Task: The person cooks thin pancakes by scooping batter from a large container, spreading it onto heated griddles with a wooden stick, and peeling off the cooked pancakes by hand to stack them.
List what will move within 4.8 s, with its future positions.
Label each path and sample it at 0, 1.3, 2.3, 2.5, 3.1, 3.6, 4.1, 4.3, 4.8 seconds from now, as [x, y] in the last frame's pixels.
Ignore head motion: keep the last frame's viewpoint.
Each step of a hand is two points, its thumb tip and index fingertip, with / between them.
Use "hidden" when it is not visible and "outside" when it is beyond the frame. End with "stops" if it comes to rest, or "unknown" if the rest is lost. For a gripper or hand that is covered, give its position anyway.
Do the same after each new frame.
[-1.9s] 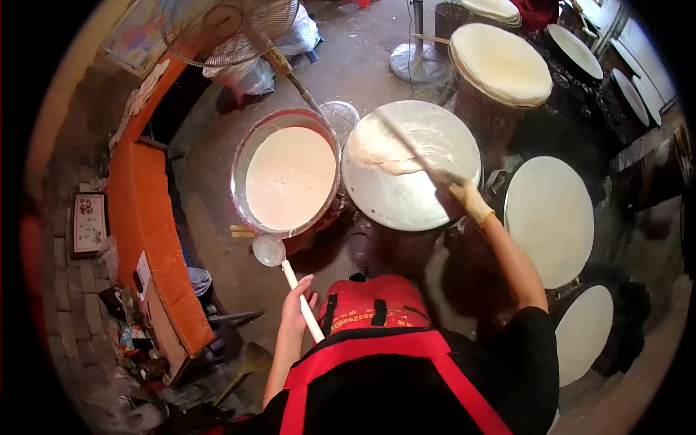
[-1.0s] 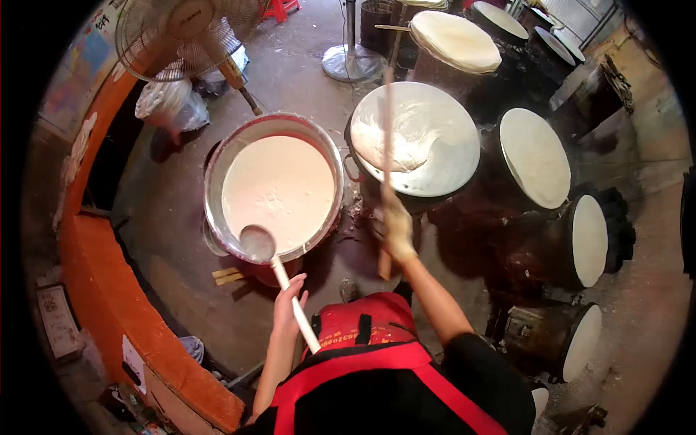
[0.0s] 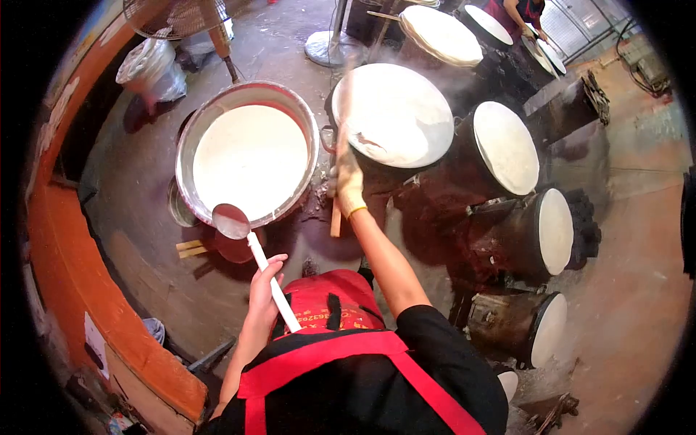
metal ladle with white handle: [254, 246] [377, 193] [397, 157] [373, 166] [470, 166] [516, 160] [495, 112] [469, 70] [430, 34]
long flat wooden stick: [343, 147] [450, 170] [450, 173] [424, 168] [490, 152] [497, 133] [519, 49] [510, 53] [494, 58]
thin round pancake: [506, 148] [506, 148] [506, 148] [506, 148] [506, 148] [514, 146] [535, 91] [514, 43] [442, 40]
left hand: [278, 265]/[282, 257] [386, 208]/[388, 213] [404, 163]/[405, 167] [377, 175]/[373, 179] [469, 178]/[469, 182] [516, 167]/[519, 171] [497, 119]/[499, 123] [475, 78]/[474, 81] [434, 40]/[434, 43]
right hand: [357, 158]/[348, 159] [452, 180]/[449, 166] [459, 200]/[453, 188] [433, 214]/[435, 204] [499, 190]/[507, 182] [519, 154]/[521, 150] [541, 54]/[539, 53] [538, 11]/[536, 14] [478, 55]/[476, 58]

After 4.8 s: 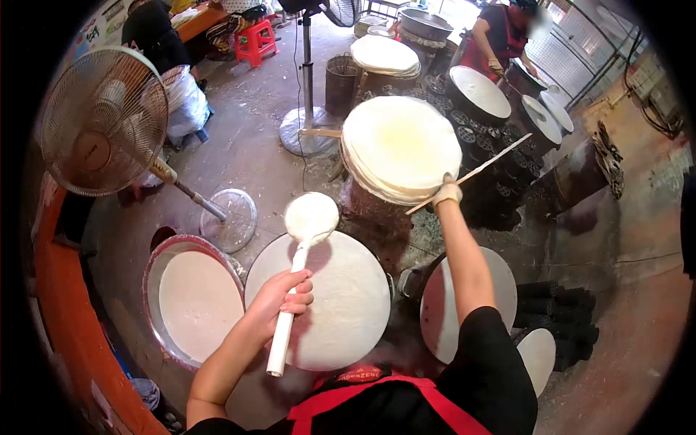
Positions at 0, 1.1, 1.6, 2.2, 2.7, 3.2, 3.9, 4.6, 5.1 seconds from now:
metal ladle with white handle: [300, 259] [529, 356] [533, 321] [416, 398] [371, 395] [376, 403] [390, 427] [394, 419] [337, 408]
long flat wooden stick: [472, 173] [538, 363] [512, 345] [500, 326] [492, 343] [497, 339] [496, 323] [507, 353] [459, 391]
left hand: [304, 273]/[306, 277] [516, 366]/[520, 359] [532, 330]/[527, 327] [424, 403]/[419, 410] [384, 401]/[380, 405] [391, 406]/[391, 403] [405, 426]/[403, 418] [405, 422]/[406, 416] [348, 417]/[348, 412]
right hand: [448, 172]/[445, 176] [525, 399]/[531, 385] [501, 362]/[506, 352] [488, 338]/[491, 330] [487, 357]/[489, 348] [495, 358]/[498, 345] [505, 347]/[500, 337] [505, 367]/[503, 357] [441, 407]/[447, 394]

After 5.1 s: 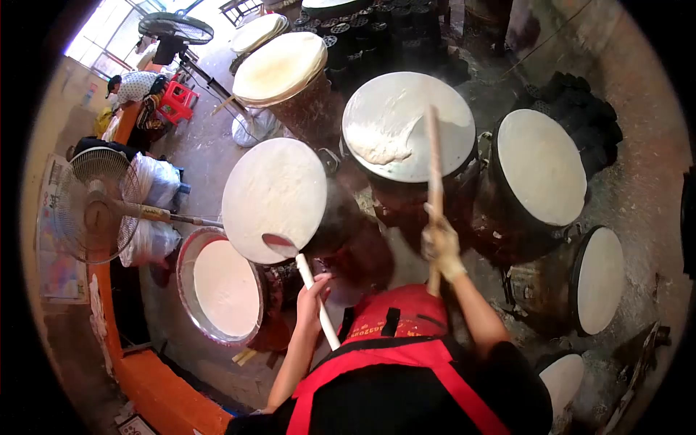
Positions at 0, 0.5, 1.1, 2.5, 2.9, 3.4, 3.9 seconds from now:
metal ladle with white handle: [304, 272] [276, 320] [318, 291] [383, 241] [395, 230] [414, 175] [368, 222]
long flat wooden stick: [435, 196] [367, 187] [422, 188] [479, 159] [458, 158] [438, 186] [424, 194]
left hand: [323, 280]/[324, 276] [293, 324]/[297, 317] [337, 297]/[341, 293] [397, 255]/[395, 258] [404, 238]/[401, 242] [424, 176]/[421, 177] [373, 222]/[372, 228]
right hand: [428, 226]/[426, 208] [365, 197]/[369, 189] [431, 209]/[426, 198] [469, 181]/[472, 168] [472, 181]/[467, 173] [452, 219]/[449, 205] [450, 230]/[452, 217]

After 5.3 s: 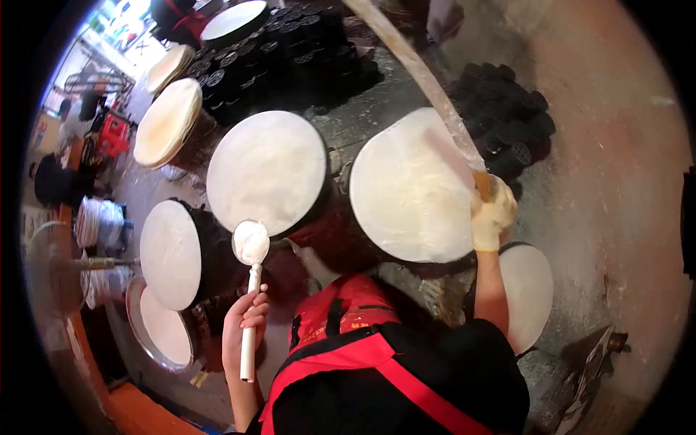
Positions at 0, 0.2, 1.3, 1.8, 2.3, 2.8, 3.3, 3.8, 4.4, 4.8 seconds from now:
metal ladle with white handle: [254, 281] [233, 288] [124, 319] [134, 352] [151, 348] [139, 339] [85, 380] [121, 372] [252, 380] [484, 240]
long flat wooden stick: [437, 100] [332, 102] [134, 168] [123, 187] [133, 332] [145, 334] [105, 342] [139, 327] [406, 334] [509, 265]
thin round pancake: [415, 187] [397, 180] [168, 114] stops
left hand: [249, 293]/[261, 288] [230, 297]/[240, 293] [126, 325]/[127, 320] [134, 358]/[136, 351] [156, 355]/[153, 351] [139, 339]/[140, 340] [86, 381]/[88, 379] [120, 372]/[125, 374] [233, 384]/[262, 381] [465, 262]/[469, 238]
right hand: [479, 186]/[489, 178] [442, 191]/[455, 170] [145, 141]/[147, 139] [140, 171]/[136, 163] [143, 330]/[137, 325] [166, 339]/[153, 333] [136, 338]/[119, 337] [183, 352]/[161, 341] [391, 396]/[397, 367] [485, 316]/[501, 297]

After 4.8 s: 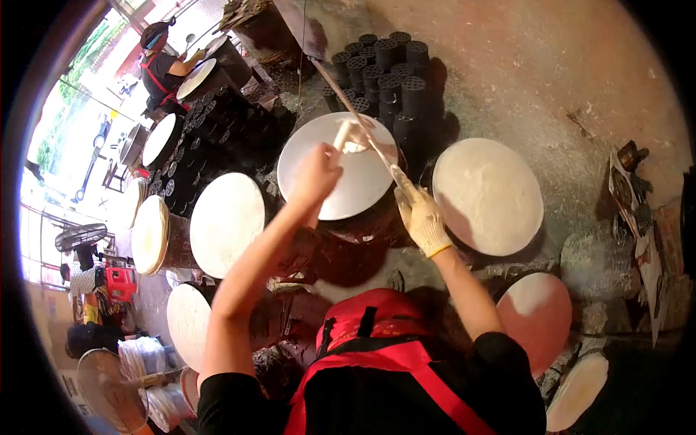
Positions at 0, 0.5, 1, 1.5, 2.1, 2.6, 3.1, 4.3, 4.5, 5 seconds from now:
metal ladle with white handle: [338, 147] [322, 128] [251, 211] [245, 256] [258, 246] [282, 267] [291, 280] [229, 322] [230, 331] [247, 321]
long flat wooden stick: [375, 147] [390, 176] [365, 174] [354, 169] [359, 154] [352, 159] [353, 143] [271, 190] [279, 204] [296, 224]
left hand: [336, 169]/[329, 154] [332, 133]/[330, 138] [268, 219]/[268, 230] [261, 268]/[264, 267] [277, 257]/[280, 257] [302, 267]/[306, 274] [312, 280]/[315, 281] [245, 333]/[249, 330] [246, 340]/[250, 337] [261, 333]/[266, 329]
right hand: [400, 199]/[398, 175] [394, 201]/[395, 191] [356, 192]/[362, 186] [355, 195]/[358, 183] [371, 180]/[368, 173] [389, 176]/[377, 167] [382, 152]/[375, 151] [269, 204]/[272, 199] [274, 217]/[280, 210] [299, 239]/[300, 234]

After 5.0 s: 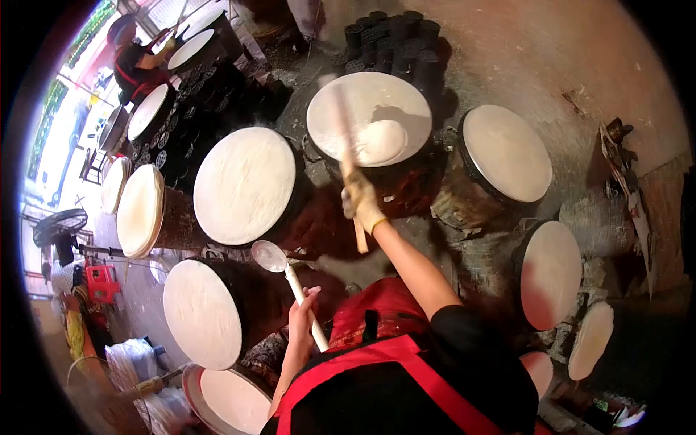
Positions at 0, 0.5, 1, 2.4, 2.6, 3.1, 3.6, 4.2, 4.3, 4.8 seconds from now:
metal ladle with white handle: [293, 281] [345, 239] [362, 219] [372, 160] [372, 150] [336, 189] [375, 208] [535, 318] [543, 332] [585, 333]
long flat wooden stick: [348, 163] [388, 168] [391, 125] [412, 155] [408, 151] [416, 169] [490, 223] [565, 369] [566, 380] [565, 375]
left hand: [313, 292]/[317, 288] [366, 254]/[368, 251] [385, 230]/[384, 232] [382, 163]/[380, 166] [385, 147]/[386, 148] [346, 190]/[340, 196] [364, 214]/[372, 217] [532, 316]/[533, 322] [540, 332]/[540, 335] [588, 329]/[583, 335]
right hand: [353, 178]/[351, 175] [407, 183]/[401, 176] [413, 143]/[408, 132] [428, 179]/[424, 170] [432, 172]/[424, 161] [429, 212]/[428, 193] [472, 278]/[485, 270] [536, 400]/[538, 399] [537, 410]/[539, 408] [543, 408]/[543, 410]

